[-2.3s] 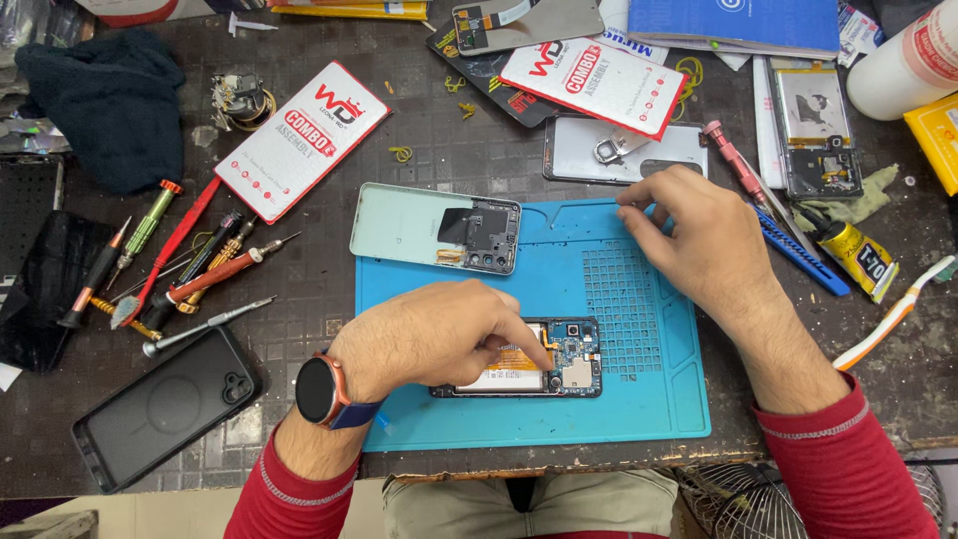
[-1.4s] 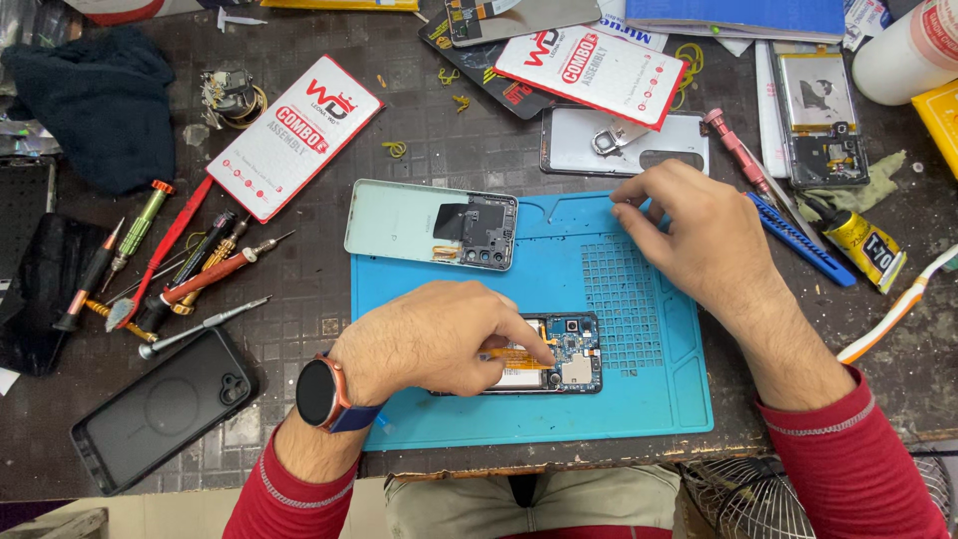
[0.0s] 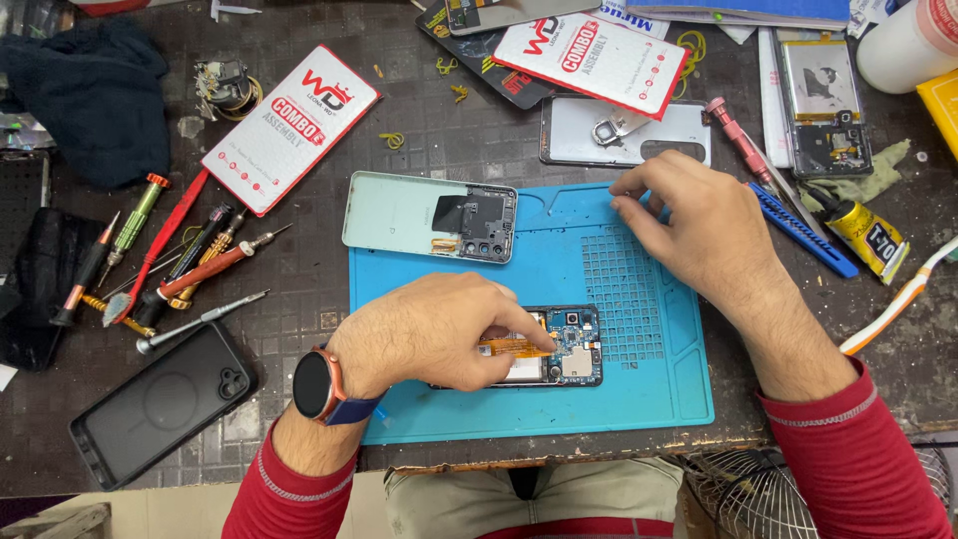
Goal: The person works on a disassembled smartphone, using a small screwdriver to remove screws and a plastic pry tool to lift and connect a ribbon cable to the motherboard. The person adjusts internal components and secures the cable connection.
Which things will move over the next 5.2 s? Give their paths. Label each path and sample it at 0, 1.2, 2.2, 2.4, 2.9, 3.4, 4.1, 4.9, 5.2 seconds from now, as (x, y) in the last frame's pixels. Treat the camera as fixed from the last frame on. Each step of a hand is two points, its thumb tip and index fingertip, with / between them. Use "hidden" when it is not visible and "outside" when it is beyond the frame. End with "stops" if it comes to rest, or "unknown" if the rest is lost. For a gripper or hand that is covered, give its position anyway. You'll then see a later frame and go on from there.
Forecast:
orange ribbon cable: (510, 347) (515, 349) (528, 349) (542, 352) stops
left hand: (498, 365)/(546, 350) (517, 357)/(530, 325) (520, 350)/(542, 340) (526, 350)/(540, 342) (538, 359)/(537, 345) (530, 352)/(538, 343) (538, 359)/(531, 347) stops

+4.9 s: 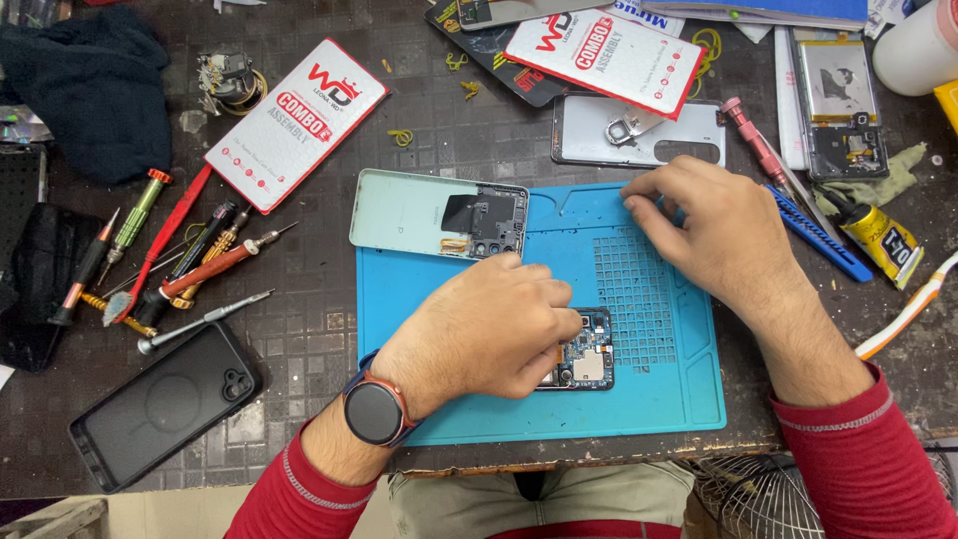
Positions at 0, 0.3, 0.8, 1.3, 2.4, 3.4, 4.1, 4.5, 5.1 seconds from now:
left hand: (551, 355)/(547, 342) (549, 356)/(540, 346) (552, 362)/(545, 349) (548, 327)/(541, 318) (549, 338)/(544, 330) (551, 337)/(548, 327) (559, 330)/(546, 326) stops
right hand: (633, 207)/(636, 198) (632, 206)/(637, 198) (634, 206)/(637, 197) (639, 204)/(638, 190) (640, 201)/(637, 187) (605, 227)/(609, 213) (650, 200)/(651, 205) (638, 199)/(652, 209) (635, 200)/(647, 211)

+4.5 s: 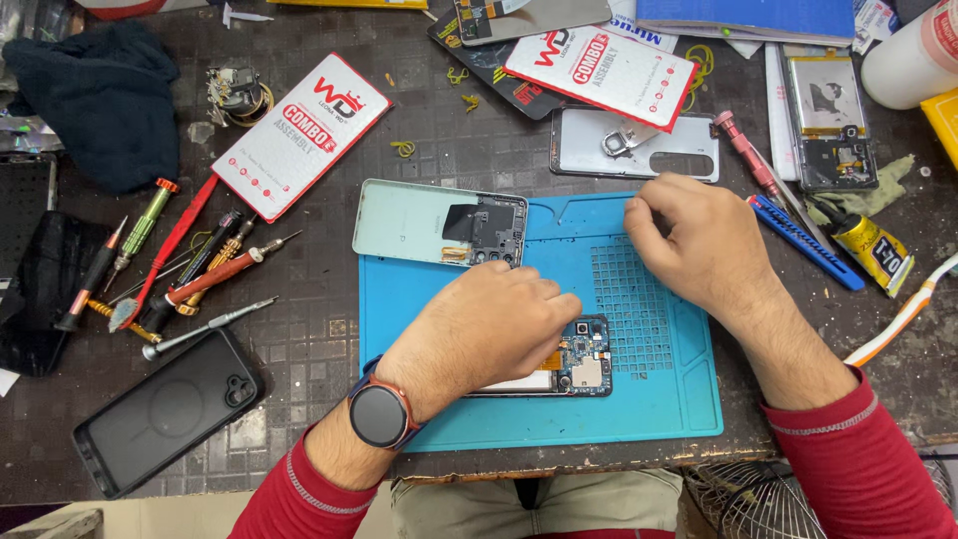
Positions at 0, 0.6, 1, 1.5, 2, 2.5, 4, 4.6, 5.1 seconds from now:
left hand: (557, 331)/(544, 324) (558, 335)/(547, 325) (562, 329)/(549, 325) (571, 325)/(546, 324) stops
right hand: (632, 206)/(645, 216) (629, 207)/(641, 218) (627, 207)/(645, 216) (621, 215)/(636, 216) (621, 218)/(638, 218) (620, 219)/(636, 217) (618, 215)/(634, 216) (616, 220)/(632, 219) (615, 322)/(594, 299)

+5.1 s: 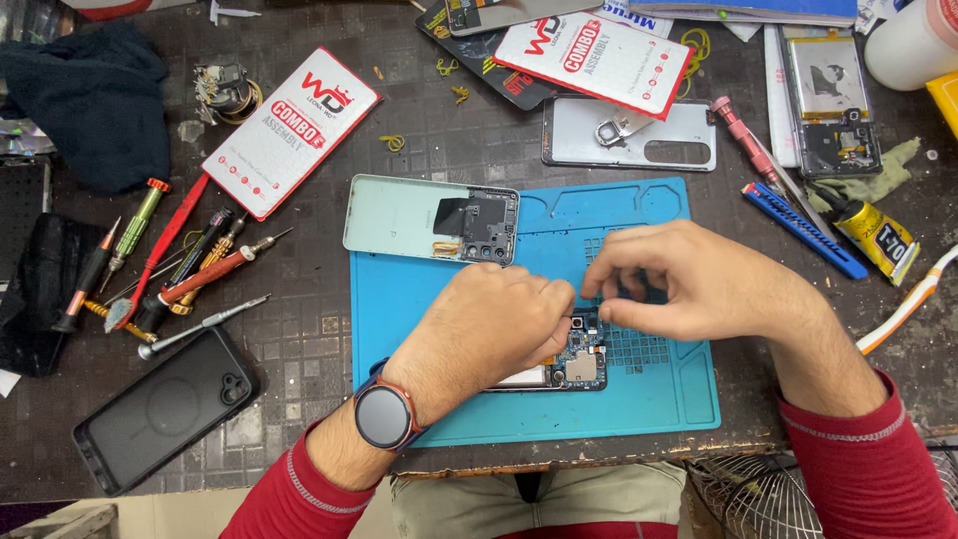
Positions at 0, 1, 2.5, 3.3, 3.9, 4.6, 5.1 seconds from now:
left hand: (564, 317)/(542, 313) (566, 314)/(539, 316) (574, 407)/(561, 316) (585, 393)/(557, 318) (587, 374)/(550, 315) (564, 354)/(539, 322) (564, 353)/(542, 319)
right hand: (610, 317)/(589, 293) (609, 337)/(585, 305) stops

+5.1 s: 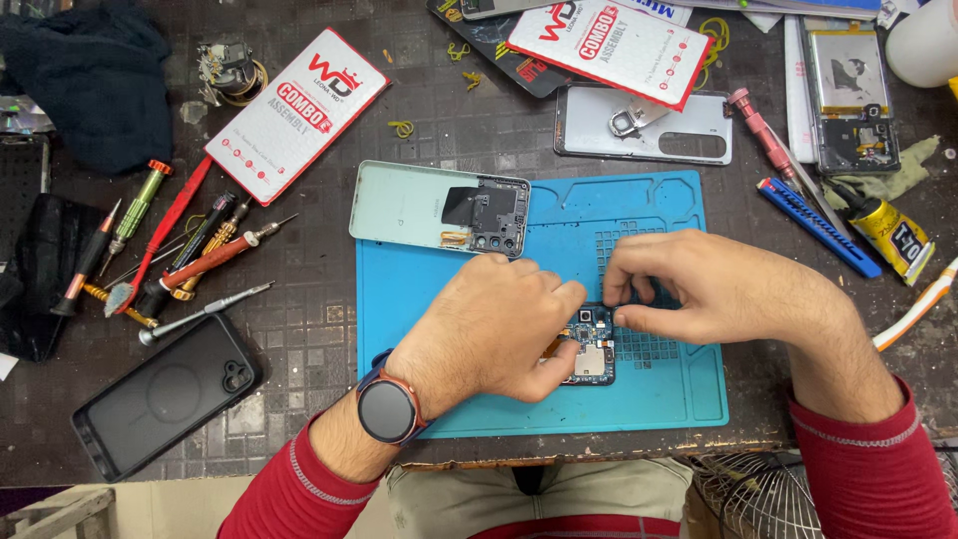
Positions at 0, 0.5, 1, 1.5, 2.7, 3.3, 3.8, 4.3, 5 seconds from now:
left hand: (572, 351)/(549, 316) (572, 349)/(551, 315) (575, 345)/(554, 314) (590, 355)/(558, 301) (608, 371)/(564, 300) (609, 380)/(566, 300) (565, 328)/(562, 303) stops
right hand: (617, 330)/(612, 299) (614, 322)/(612, 297) (608, 313)/(612, 287) (610, 312)/(613, 285) (606, 301)/(612, 282) (608, 287)/(608, 272) stops

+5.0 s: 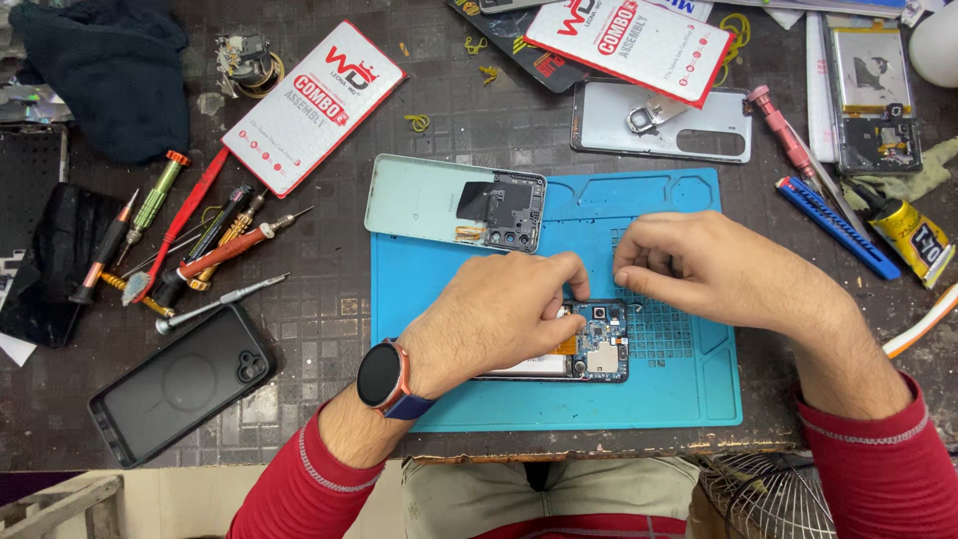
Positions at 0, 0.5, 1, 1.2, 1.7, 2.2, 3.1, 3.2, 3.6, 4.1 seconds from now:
orange ribbon cable: (564, 346) (565, 348) (564, 347) (564, 349) (562, 347) (563, 348) (528, 343) stops
left hand: (577, 325)/(574, 296) (578, 322)/(573, 300) (575, 326)/(570, 297) (574, 324)/(572, 297) (583, 325)/(569, 302) (570, 341)/(570, 298) (486, 349)/(531, 283) (483, 348)/(529, 279) (495, 343)/(524, 281) (547, 343)/(545, 322)

